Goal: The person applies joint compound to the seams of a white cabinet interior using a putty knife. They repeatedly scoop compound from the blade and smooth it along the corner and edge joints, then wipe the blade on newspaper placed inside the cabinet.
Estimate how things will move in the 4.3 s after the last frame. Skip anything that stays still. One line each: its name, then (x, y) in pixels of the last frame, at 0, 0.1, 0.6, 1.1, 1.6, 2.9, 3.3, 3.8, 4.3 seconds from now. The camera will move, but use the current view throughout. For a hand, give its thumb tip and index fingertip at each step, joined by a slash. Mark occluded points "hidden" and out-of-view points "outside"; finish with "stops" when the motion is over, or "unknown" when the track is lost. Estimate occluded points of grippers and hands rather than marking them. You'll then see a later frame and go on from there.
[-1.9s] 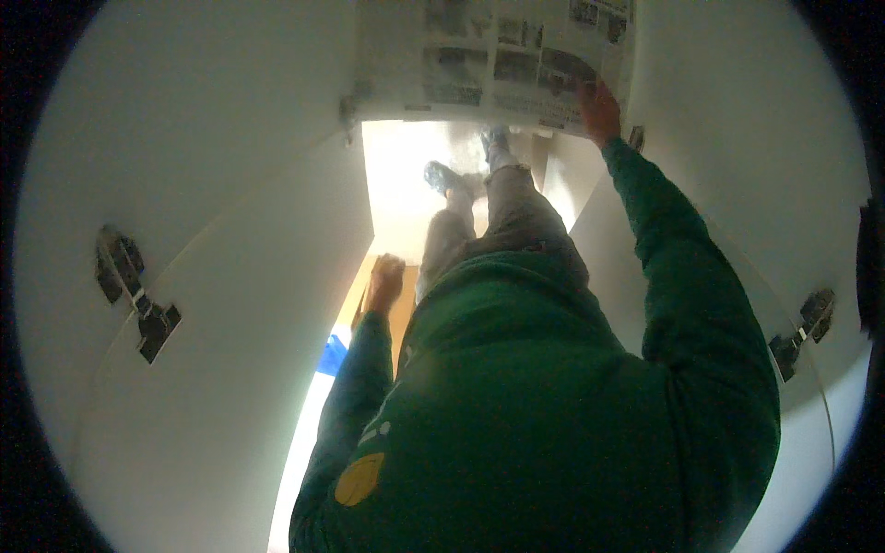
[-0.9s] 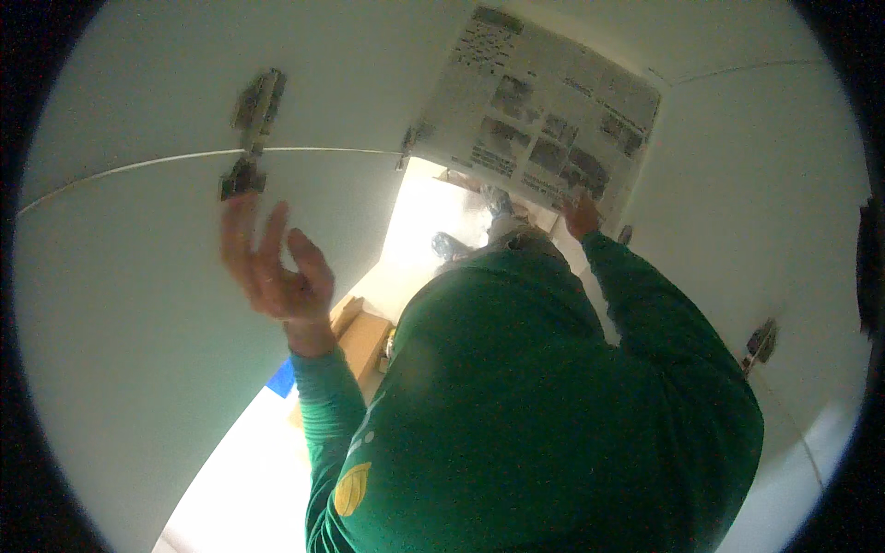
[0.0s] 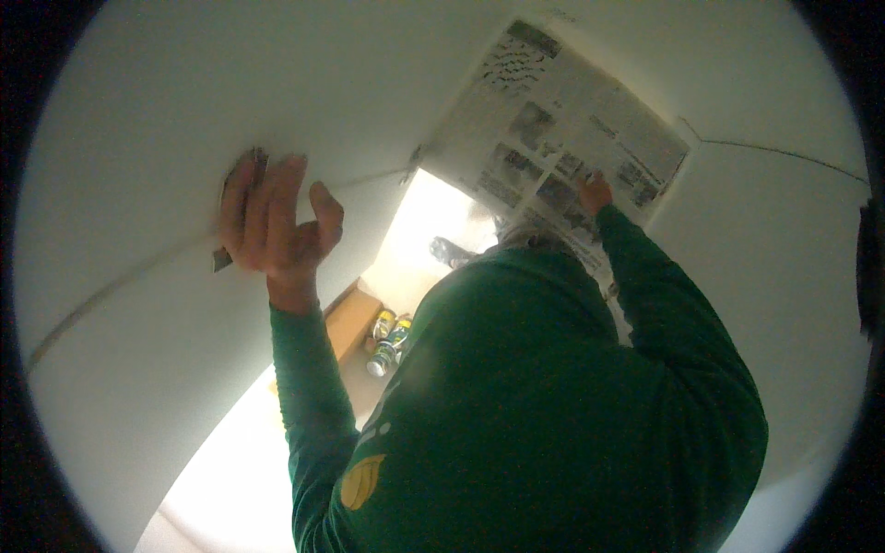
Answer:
newspaper sheet: (556, 141) (554, 142) (558, 125) (662, 380) stops
left hand: (307, 177)/(300, 155) (309, 179)/(307, 158) (233, 203)/(230, 172) (96, 122)/(67, 126) (89, 237)/(62, 229) (118, 199)/(92, 184) (133, 194)/(103, 180) (147, 184)/(110, 170) (169, 190)/(136, 176)
right hand: (572, 178)/(590, 168) (566, 183)/(588, 171) (550, 133)/(571, 120) unknown

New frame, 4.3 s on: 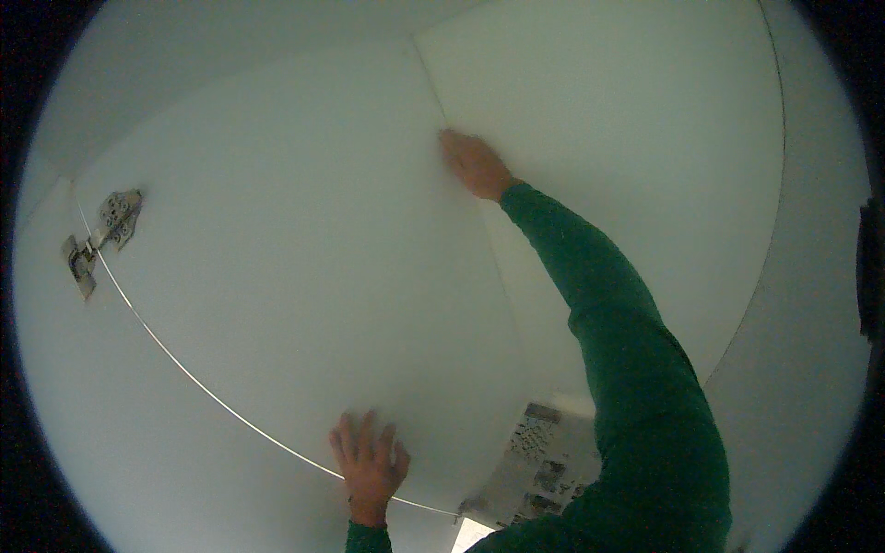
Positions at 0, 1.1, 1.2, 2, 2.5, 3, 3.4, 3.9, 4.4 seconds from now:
left hand: (395, 447)/(390, 433) (309, 481)/(300, 474) (311, 480)/(301, 474) (365, 469)/(351, 460) (459, 441)/(443, 434) (424, 505)/(414, 504) (329, 479)/(312, 474) (311, 471)/(299, 469) (306, 473)/(292, 467)
right hand: (449, 158)/(445, 135) (438, 74)/(439, 71) (439, 75)/(439, 72) (485, 69)/(482, 63) (548, 93)/(546, 89) (520, 77)/(519, 73) (471, 124)/(468, 118) (459, 107)/(458, 101) (461, 89)/(462, 86)

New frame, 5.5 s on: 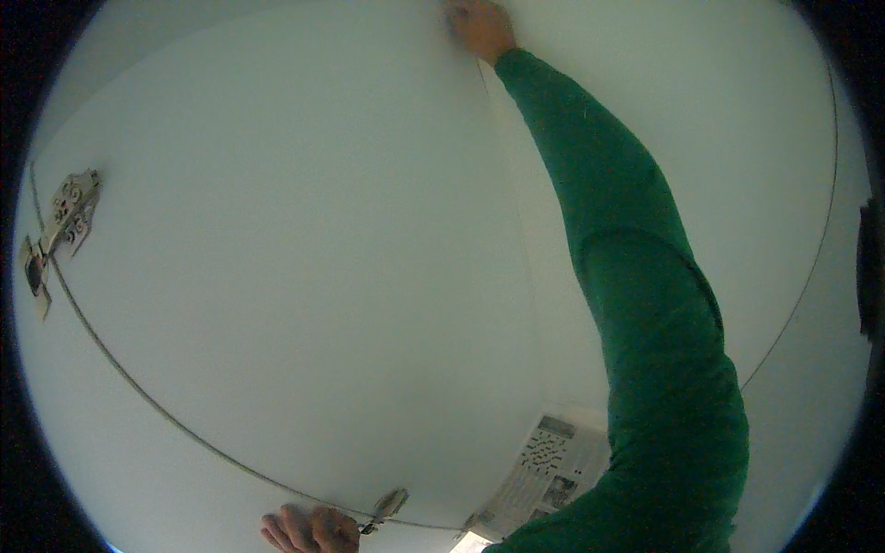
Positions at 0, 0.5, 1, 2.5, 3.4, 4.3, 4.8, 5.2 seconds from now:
left hand: (326, 515)/(320, 511) (370, 502)/(361, 500) (432, 440)/(421, 437) (427, 334)/(421, 324) (331, 505)/(317, 505) (365, 522)/(335, 522) (389, 514)/(368, 516) (358, 518)/(339, 515)
right hand: (448, 19)/(453, 15) (493, 21)/(494, 20) (511, 43)/(514, 42) (475, 95)/(478, 89) (440, 102)/(439, 91) (444, 163)/(445, 153) (462, 105)/(463, 93) (473, 291)/(468, 271)

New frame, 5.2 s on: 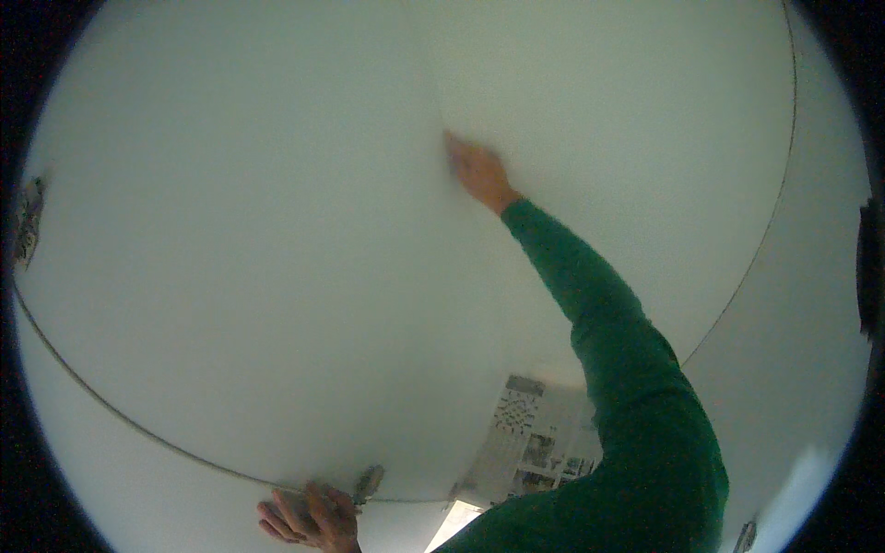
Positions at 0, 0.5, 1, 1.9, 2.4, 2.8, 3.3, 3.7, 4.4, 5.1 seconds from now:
left hand: (339, 492)/(307, 490) (289, 494)/(279, 491) (299, 496)/(289, 490) (368, 480)/(321, 470) (365, 480)/(314, 470) (371, 484)/(321, 475) (389, 478)/(339, 471) (401, 478)/(350, 471) (358, 479)/(309, 469) (347, 481)/(301, 472)
right hand: (457, 156)/(449, 132) (444, 155)/(443, 150) (433, 98)/(433, 93) outside outside (391, 2)/outside outside outside outside outside

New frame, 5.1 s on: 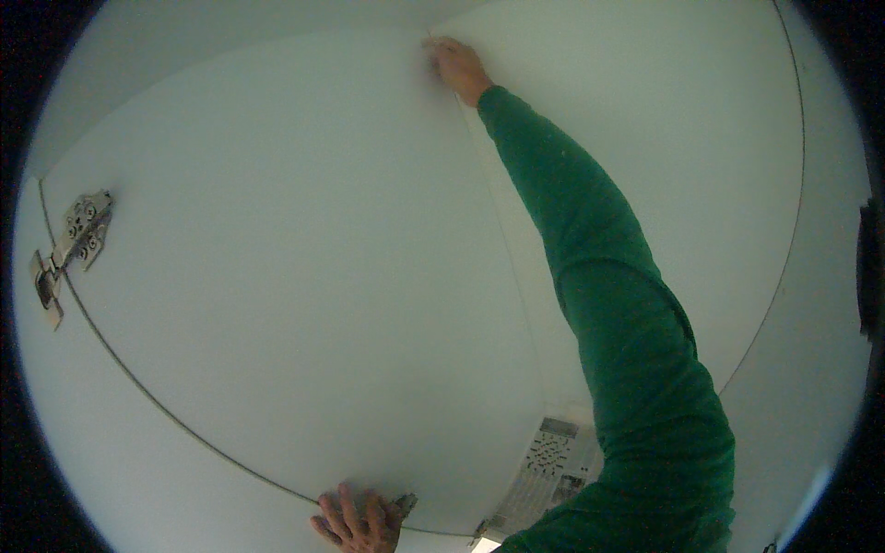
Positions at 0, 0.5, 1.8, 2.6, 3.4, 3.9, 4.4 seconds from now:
left hand: (407, 501)/(370, 491) (406, 501)/(369, 491) (384, 507)/(376, 504) (388, 505)/(377, 499) (401, 500)/(391, 493) (419, 513)/(412, 507) (428, 537)/(424, 527)
right hand: (434, 57)/(425, 53) (437, 56)/(424, 48) (531, 361)/(548, 346) (449, 386)/(473, 344) (487, 408)/(511, 385) (480, 375)/(504, 346) (511, 477)/(496, 463)

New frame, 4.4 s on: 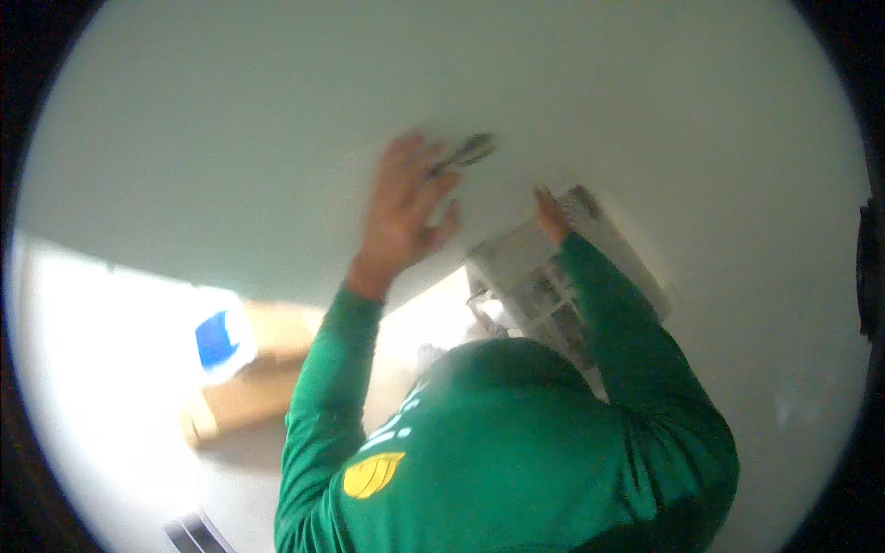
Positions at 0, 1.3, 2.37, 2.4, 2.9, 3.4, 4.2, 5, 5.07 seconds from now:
white cabinet door: outside outside outside outside (638, 242) (632, 266) (680, 276) (584, 378) (584, 378)
left hand: (447, 198)/(455, 176) (441, 402)/(442, 398) (378, 360)/(382, 357) (376, 357)/(379, 354) (399, 312)/(399, 284) (455, 357)/(447, 347) (511, 368)/(525, 354) (456, 175)/(458, 180) (458, 169)/(460, 174)
right hand: (535, 210)/(531, 185) (473, 343)/(473, 342) (525, 326)/(536, 315) (528, 327)/(540, 316) (522, 338)/(537, 327) (516, 358)/(531, 346) (533, 378)/(547, 374) (570, 411)/(576, 416) (575, 410)/(577, 413)

